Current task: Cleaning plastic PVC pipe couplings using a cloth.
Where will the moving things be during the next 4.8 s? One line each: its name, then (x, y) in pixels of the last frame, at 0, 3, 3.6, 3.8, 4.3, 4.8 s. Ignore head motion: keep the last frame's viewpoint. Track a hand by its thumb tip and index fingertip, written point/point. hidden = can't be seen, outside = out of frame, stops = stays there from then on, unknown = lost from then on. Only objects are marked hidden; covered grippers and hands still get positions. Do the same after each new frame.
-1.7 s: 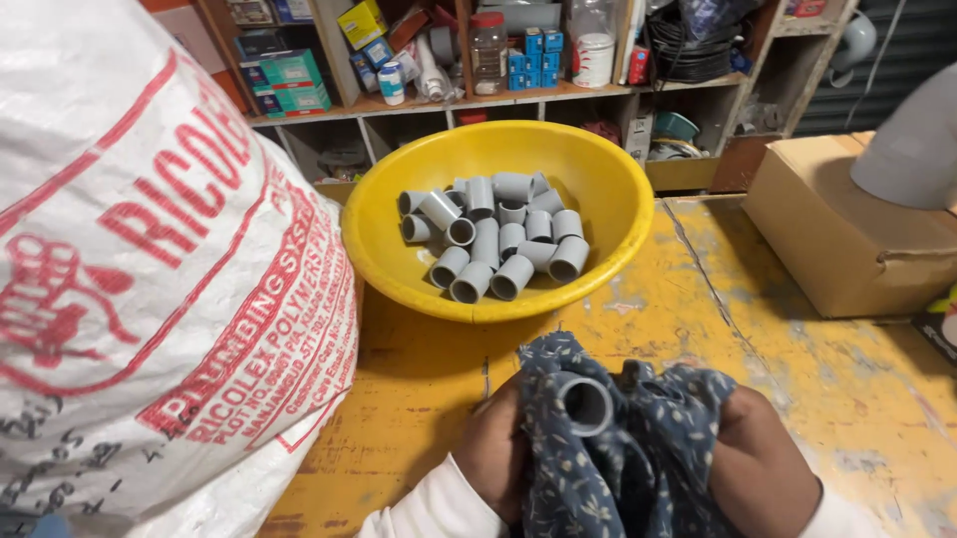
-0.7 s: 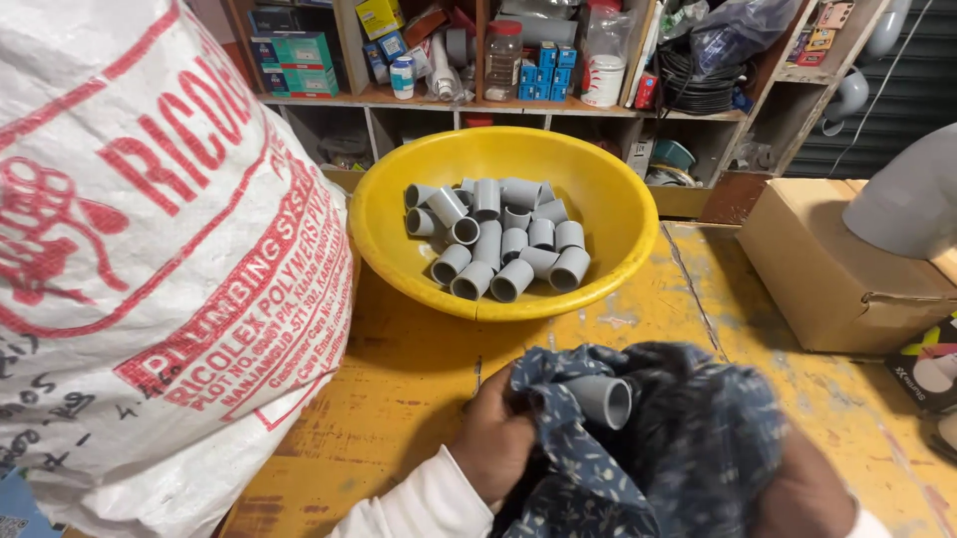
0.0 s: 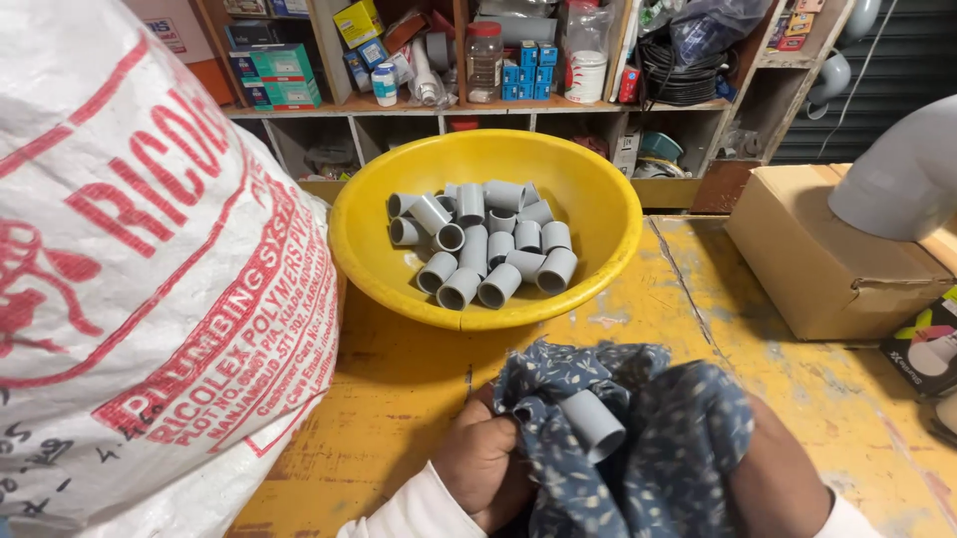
blue floral cloth: (636, 448) (594, 430) (603, 431) (594, 427) (625, 441) (598, 425)
grey PVC pipe coupling: (592, 424) hidden (574, 407) (582, 410) (604, 420) (568, 417)
left hand: (536, 422)/(553, 376) (550, 428)/(552, 409) (564, 416)/(584, 429) (557, 414)/(577, 423) (578, 433)/(587, 407) (565, 431)/(565, 405)

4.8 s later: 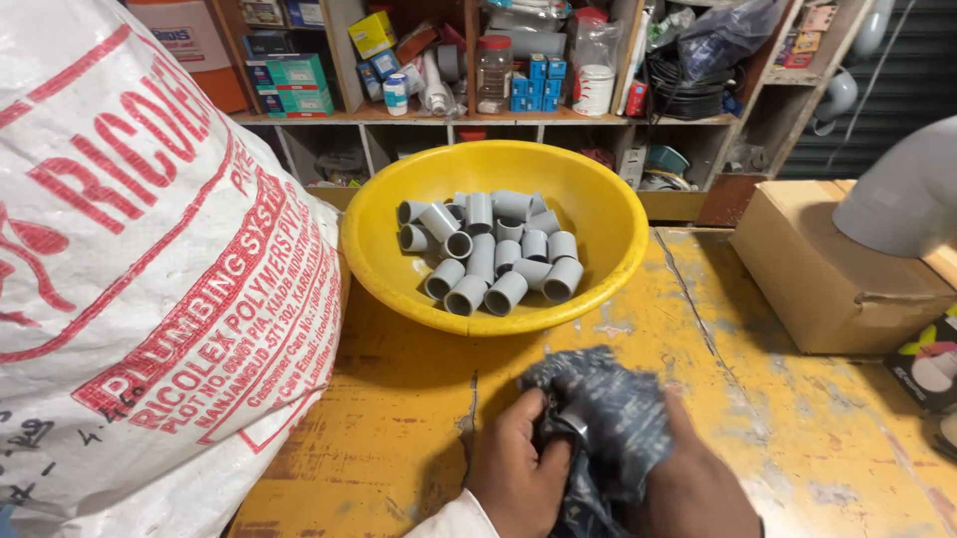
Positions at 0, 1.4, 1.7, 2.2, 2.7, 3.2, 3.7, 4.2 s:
blue floral cloth: (601, 430) (590, 429) (631, 461) (691, 458) (645, 437) (588, 467) stops
grey PVC pipe coupling: (571, 421) hidden (585, 432) (589, 441) (589, 427) (668, 412) (638, 423) (637, 446)
left hand: (568, 436)/(569, 409) (577, 446)/(569, 431) (555, 439)/(557, 417) (555, 443)/(572, 410) (578, 441)/(588, 429) (555, 452)/(571, 452) (522, 417)/(551, 406) (533, 414)/(564, 401)
right hand: (623, 475)/(601, 413) (616, 487)/(598, 423) (693, 440)/(675, 404) (799, 386)/(795, 350) (639, 477)/(634, 402) (710, 403)/(670, 391) (668, 455)/(638, 389) (633, 486)/(633, 418)

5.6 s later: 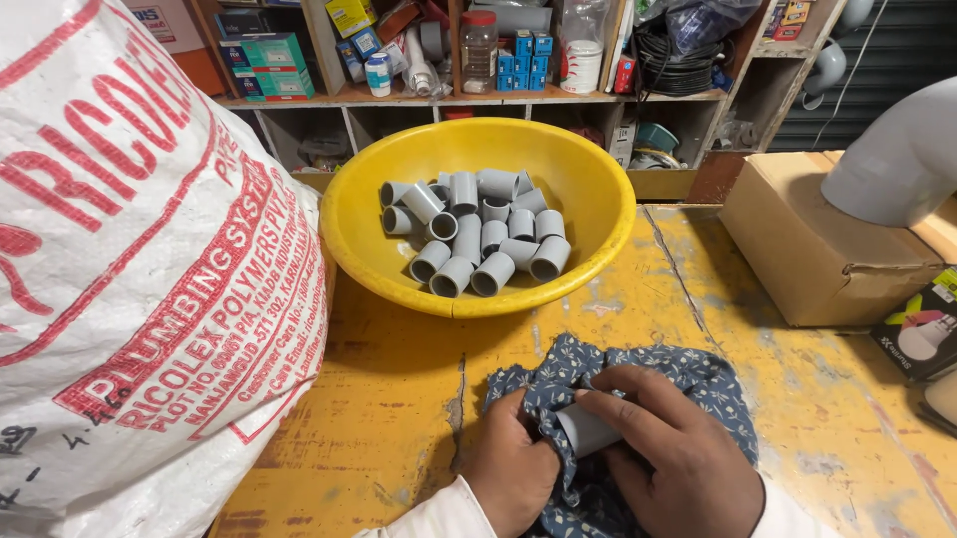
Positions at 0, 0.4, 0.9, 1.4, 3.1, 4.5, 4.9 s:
blue floral cloth: (621, 418) (613, 428) (612, 446) (622, 446) (634, 459) hidden (582, 446)
grey PVC pipe coupling: (423, 202) (423, 202) (423, 202) (423, 202) (423, 202) (429, 180) (585, 361)
left hand: (579, 426)/(578, 403) (578, 422)/(577, 401) (577, 425)/(580, 397) (581, 439)/(592, 426) (577, 435)/(587, 423) unknown
right hand: (615, 459)/(583, 397) (614, 457)/(582, 392) (602, 458)/(581, 399) (595, 464)/(582, 401) unknown

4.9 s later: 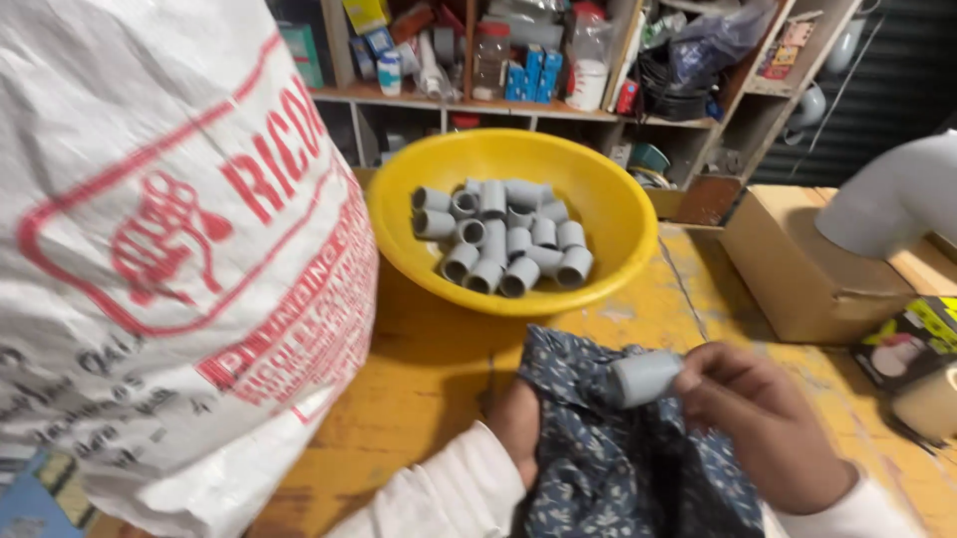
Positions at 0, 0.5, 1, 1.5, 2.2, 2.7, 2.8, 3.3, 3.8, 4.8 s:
blue floral cloth: (621, 456) (644, 463) (633, 445) (643, 460) (616, 476) (614, 467) (610, 457) (651, 472) (602, 466) (621, 442)
grey PVC pipe coupling: (644, 378) (618, 392) hidden hidden hidden (583, 358) (605, 349) hidden hidden (621, 347)
left hand: (557, 367)/(596, 373) (579, 389)/(601, 382) (611, 392)/(604, 373) (623, 396)/(604, 383) (594, 393)/(586, 386) (541, 365)/(561, 347) (565, 372)/(586, 351) (621, 413)/(624, 393) (555, 387)/(566, 363) (549, 357)/(580, 358)
right hand: (697, 377)/(685, 378) (734, 424)/(730, 422) (638, 403)/(640, 375) (641, 407)/(646, 390) (632, 399)/(640, 394) (681, 382)/(662, 375) (662, 406)/(656, 368) (643, 406)/(650, 335) (641, 422)/(628, 355) (672, 414)/(664, 389)

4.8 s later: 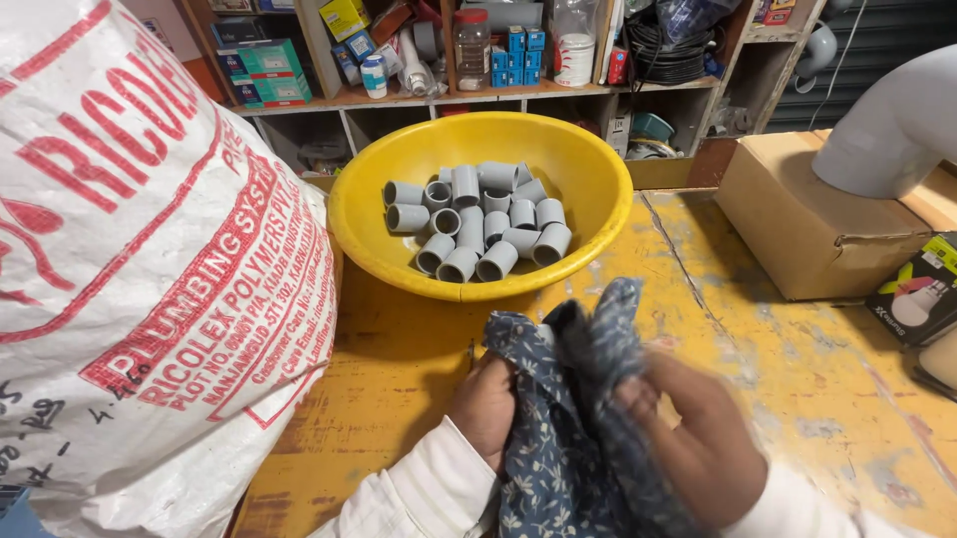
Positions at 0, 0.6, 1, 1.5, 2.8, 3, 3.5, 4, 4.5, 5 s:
blue floral cloth: (583, 426) (560, 382) (571, 421) (601, 416) (567, 399) (599, 430) (618, 416) (623, 413) (579, 429) (586, 423)
grey PVC pipe coupling: (568, 329) (555, 337) (546, 343) (537, 349) (523, 337) (521, 335) (544, 349) (561, 346) (562, 357) (582, 348)
left hand: (510, 346)/(544, 344) (549, 364)/(561, 338) (496, 332)/(524, 329) (496, 332)/(525, 340) (510, 355)/(516, 350) (480, 333)/(503, 338) (492, 328)/(530, 330) (513, 340)/(531, 327) (528, 347)/(542, 337) (552, 368)/(559, 333)
right hand: (624, 393)/(621, 368) (535, 472)/(550, 371) (621, 406)/(591, 381) (699, 358)/(671, 351) (543, 459)/(539, 414) (645, 370)/(626, 360) (713, 318)/(663, 307) (708, 322)/(672, 311) (627, 422)/(604, 398) (612, 411)/(594, 384)

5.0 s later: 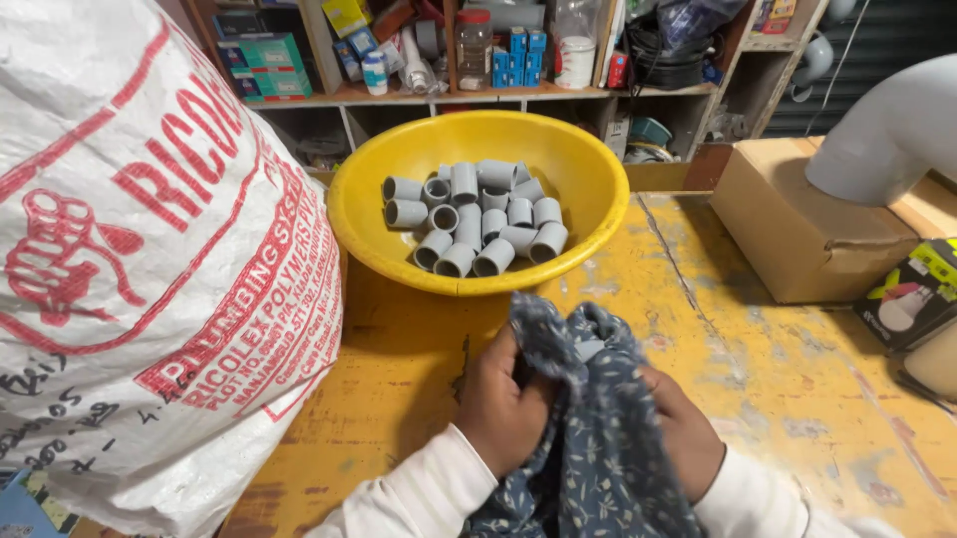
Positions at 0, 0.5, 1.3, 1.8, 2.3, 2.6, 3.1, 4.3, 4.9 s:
blue floral cloth: (591, 426) (610, 438) (593, 448) (589, 464) (579, 475) (590, 499) (605, 454) (589, 437) (612, 443)
grey PVC pipe coupling: (588, 351) (596, 365) hidden hidden hidden (598, 427) (626, 367) hidden hidden
left hand: (559, 370)/(566, 335) (560, 386)/(574, 337) (561, 379)/(554, 369) (573, 390)/(564, 385) (551, 386)/(542, 392) (582, 439)/(566, 434) (566, 370)/(570, 347) (556, 338)/(554, 335) (587, 353)/(572, 354)
right hand: (615, 415)/(598, 387) (636, 410)/(615, 390) (622, 424)/(618, 406) (623, 434)/(610, 411) (614, 426)/(604, 410) (594, 452)/(565, 443) (634, 378)/(624, 355) (600, 421)/(571, 392) (624, 404)/(606, 377)

